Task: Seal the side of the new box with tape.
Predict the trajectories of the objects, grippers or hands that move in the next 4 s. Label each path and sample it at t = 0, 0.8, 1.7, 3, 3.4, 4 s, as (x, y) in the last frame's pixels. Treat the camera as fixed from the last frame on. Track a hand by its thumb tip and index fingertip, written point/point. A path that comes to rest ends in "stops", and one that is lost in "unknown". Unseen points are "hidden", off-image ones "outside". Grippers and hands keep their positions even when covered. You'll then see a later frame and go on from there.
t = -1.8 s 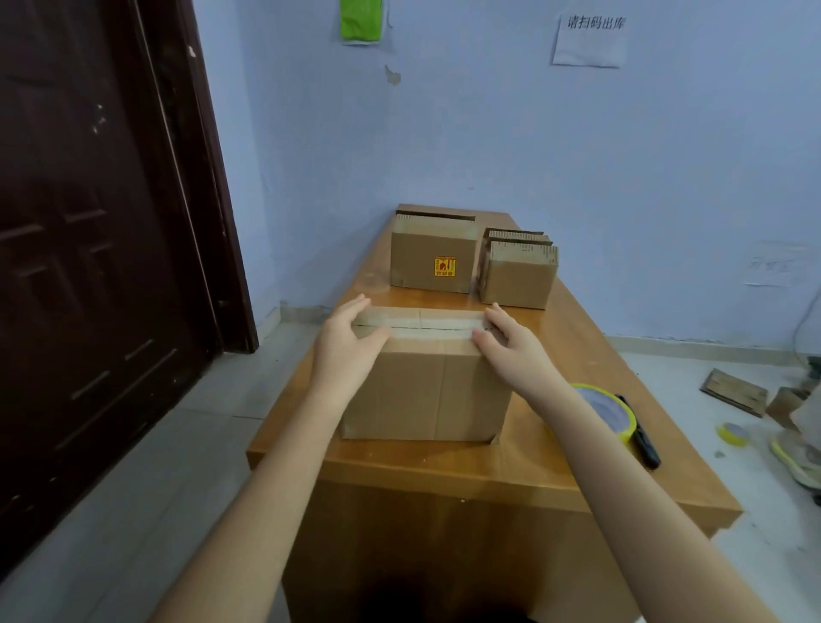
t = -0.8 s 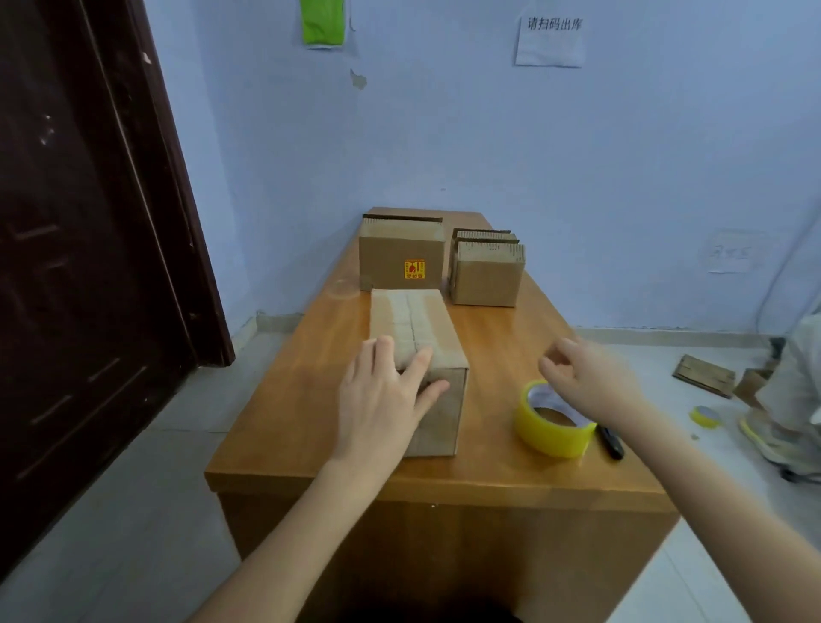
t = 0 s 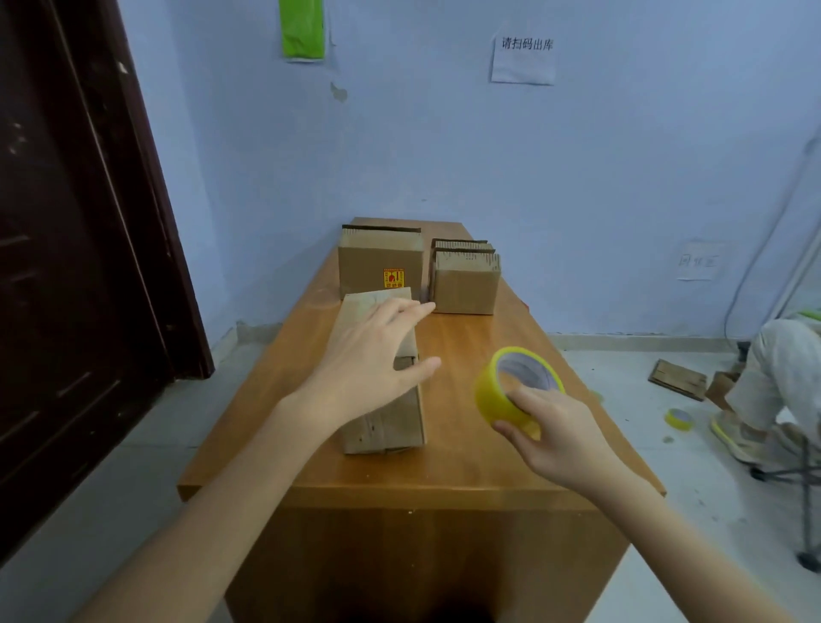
yellow tape roll: (518, 388) (447, 366) (435, 357) (424, 372) (444, 348) (432, 351)
left hand: (443, 355)/(438, 295) (438, 323)/(451, 307) (381, 291)/(387, 302) (285, 319)/(286, 339) (297, 341)/(296, 356) (306, 345)/(304, 359)
right hand: (494, 421)/(510, 420) (452, 419)/(462, 407) (445, 370)/(459, 345) (425, 331)/(480, 354) (424, 335)/(478, 320) (412, 351)/(474, 333)

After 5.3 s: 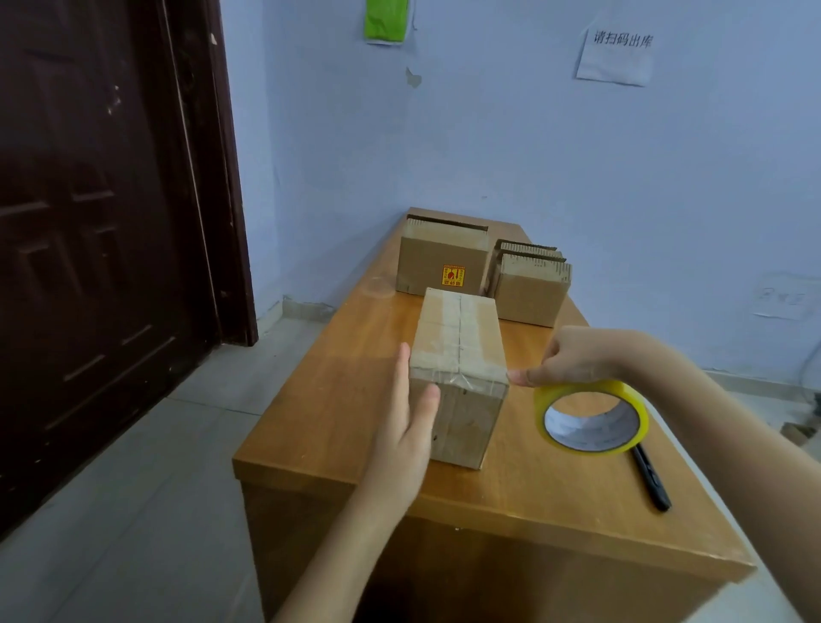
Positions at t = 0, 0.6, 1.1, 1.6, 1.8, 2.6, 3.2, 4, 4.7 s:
plain taped cardboard box: (458, 379) (458, 379) (460, 363) (461, 364) (457, 365) (454, 363) (471, 362) (462, 367) (457, 367)
yellow tape roll: (591, 411) (592, 414) (592, 413) (598, 419) (588, 426) (591, 423) (628, 446) (578, 462) (585, 463)
left hand: (435, 378)/(409, 332) (456, 387)/(435, 329) (497, 399)/(497, 331) (517, 393)/(545, 329) (502, 385)/(534, 330) (478, 410)/(499, 371) (504, 376)/(539, 339) (520, 396)/(541, 354) (499, 395)/(508, 379)
right hand: (501, 373)/(561, 370) (498, 372)/(548, 384) (497, 371)/(542, 375) (510, 371)/(557, 388) (499, 368)/(545, 399) (567, 367)/(609, 396) (581, 386)/(631, 412) (513, 390)/(543, 407) (529, 376)/(540, 414)

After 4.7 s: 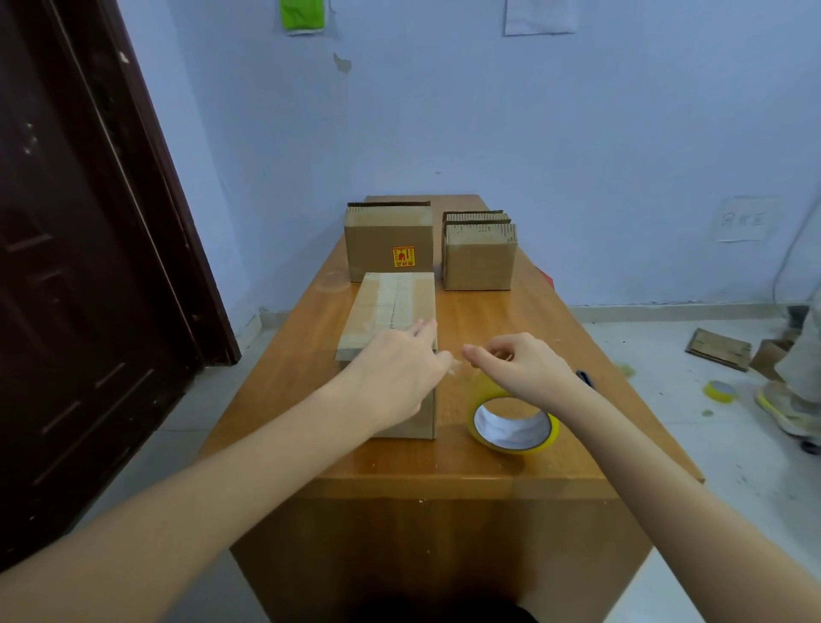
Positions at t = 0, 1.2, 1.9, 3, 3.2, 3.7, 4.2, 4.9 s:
yellow tape roll: (513, 414) (511, 410) (511, 410) (511, 410) (511, 410) (511, 410) (511, 410) (509, 431)
black utility knife: (585, 380) (552, 354) (478, 358) (564, 364) (601, 375) (586, 384) (563, 387) (580, 426)
left hand: (432, 363)/(442, 347) (447, 359)/(461, 318) (423, 363)/(430, 344) (420, 361)/(431, 343) (418, 358)/(432, 343) (418, 361)/(430, 343) (427, 375)/(433, 337) (440, 356)/(457, 319)
right hand: (462, 340)/(481, 375) (558, 362)/(569, 358) (490, 353)/(471, 353) (583, 364)/(550, 338) (619, 375)/(596, 353) (583, 396)/(585, 383) (573, 379)/(584, 378) (449, 363)/(464, 388)

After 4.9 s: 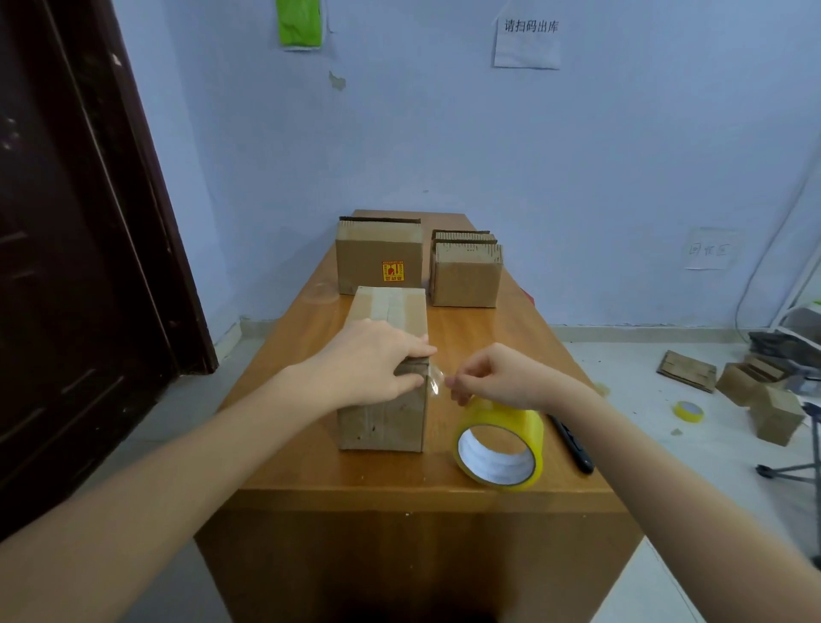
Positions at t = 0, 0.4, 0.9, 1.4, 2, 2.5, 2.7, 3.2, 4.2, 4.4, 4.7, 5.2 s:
yellow tape roll: (498, 444) (510, 453) (584, 431) (571, 436) (531, 437) (501, 443) stops
left hand: (432, 370)/(449, 335) (437, 362)/(455, 335) (422, 364)/(444, 344) (426, 376)/(433, 364) (432, 391)/(431, 354) (317, 356)/(367, 319) (338, 361)/(362, 333) (342, 393)/(361, 356) (352, 380)/(366, 363) (352, 378)/(366, 366) (368, 364)/(369, 373) (375, 383)/(366, 364)
right hand: (439, 377)/(454, 402) (452, 375)/(461, 401) (500, 381)/(515, 401) (492, 378)/(496, 380) (477, 458)/(472, 433) (456, 384)/(410, 330) (452, 388)/(411, 351) (430, 394)/(413, 370) (427, 382)/(416, 378) (429, 377)/(418, 376) (411, 353)/(433, 382) (387, 383)/(416, 345)

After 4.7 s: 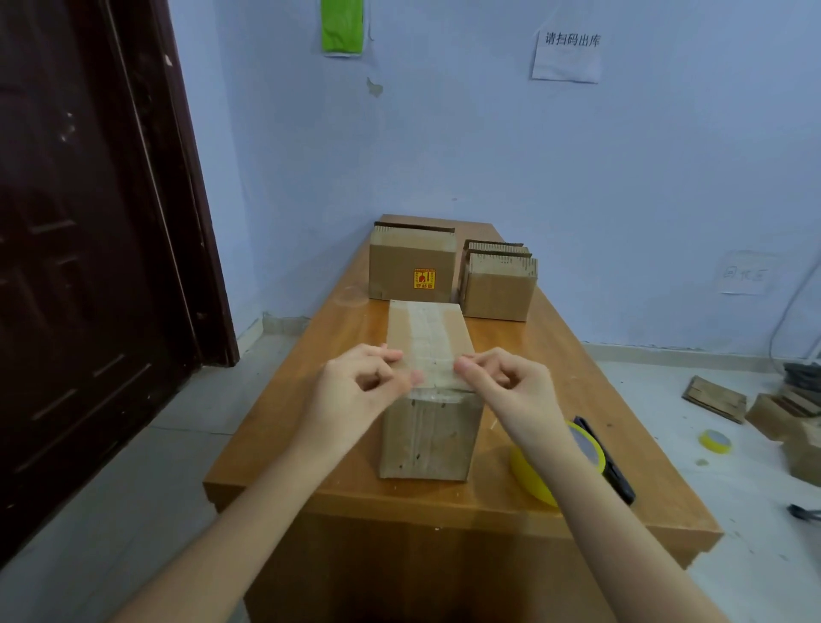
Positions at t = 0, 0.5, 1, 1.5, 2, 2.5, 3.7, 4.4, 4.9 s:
plain taped cardboard box: (431, 390) (434, 385) (432, 386) (434, 387) (447, 389) (439, 402) (450, 403) (445, 398) (445, 398)
yellow tape roll: (558, 462) (558, 462) (558, 462) (558, 462) (558, 462) (558, 462) (563, 477) (598, 445) (601, 425)
left hand: (414, 374)/(412, 383) (421, 394)/(411, 374) (400, 387)/(397, 361) (396, 382)/(404, 362) (429, 385)/(431, 386) (398, 361)/(358, 333) (438, 309)/(443, 314) (553, 411)/(564, 327) (542, 395)/(558, 362)
right hand: (457, 366)/(476, 397) (433, 395)/(460, 358) (460, 385)/(476, 351) (509, 346)/(463, 345) (433, 303)/(415, 299) (471, 335)/(469, 330) (519, 425)/(550, 425) (548, 490)/(576, 486) (552, 474)/(582, 469)

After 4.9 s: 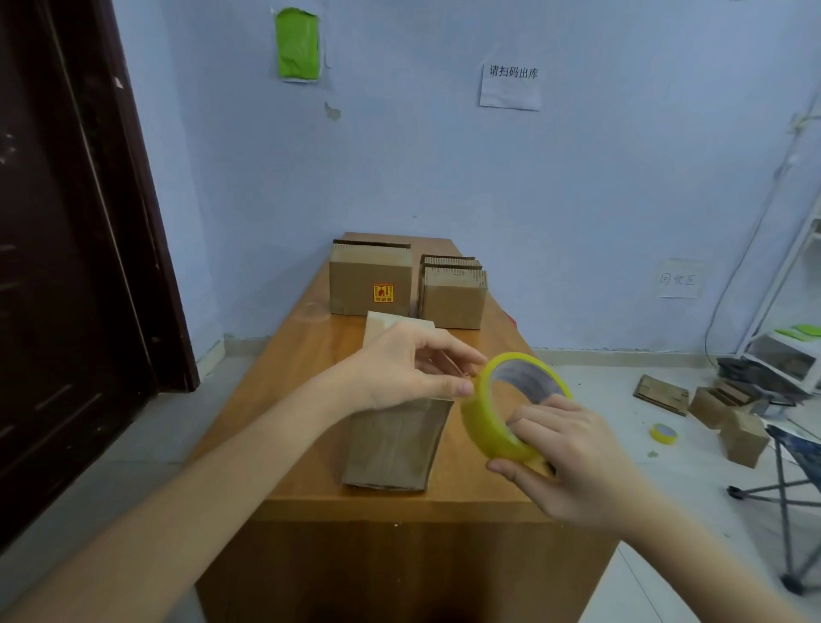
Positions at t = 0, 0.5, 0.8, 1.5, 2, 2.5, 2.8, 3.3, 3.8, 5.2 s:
yellow tape roll: (516, 406) (506, 382) (513, 383) (502, 417) (530, 414) (521, 417) (514, 426) (488, 430) (491, 434) (497, 438)
left hand: (474, 387)/(487, 358) (462, 337)/(460, 345) (470, 299)/(463, 328) (342, 310)/(342, 343) (331, 332)/(321, 364) (331, 344)/(326, 376) (331, 349)/(326, 379) (322, 380)/(315, 412) (331, 390)/(335, 390) (377, 415)/(366, 397)
right hand: (484, 455)/(511, 450) (481, 400)/(516, 397) (566, 343)/(557, 401) (518, 378)/(522, 414) (488, 359)/(555, 396) (457, 380)/(523, 386) (449, 390)/(514, 392) (419, 391)/(489, 393) (419, 387)/(482, 403) (419, 384)/(479, 410)

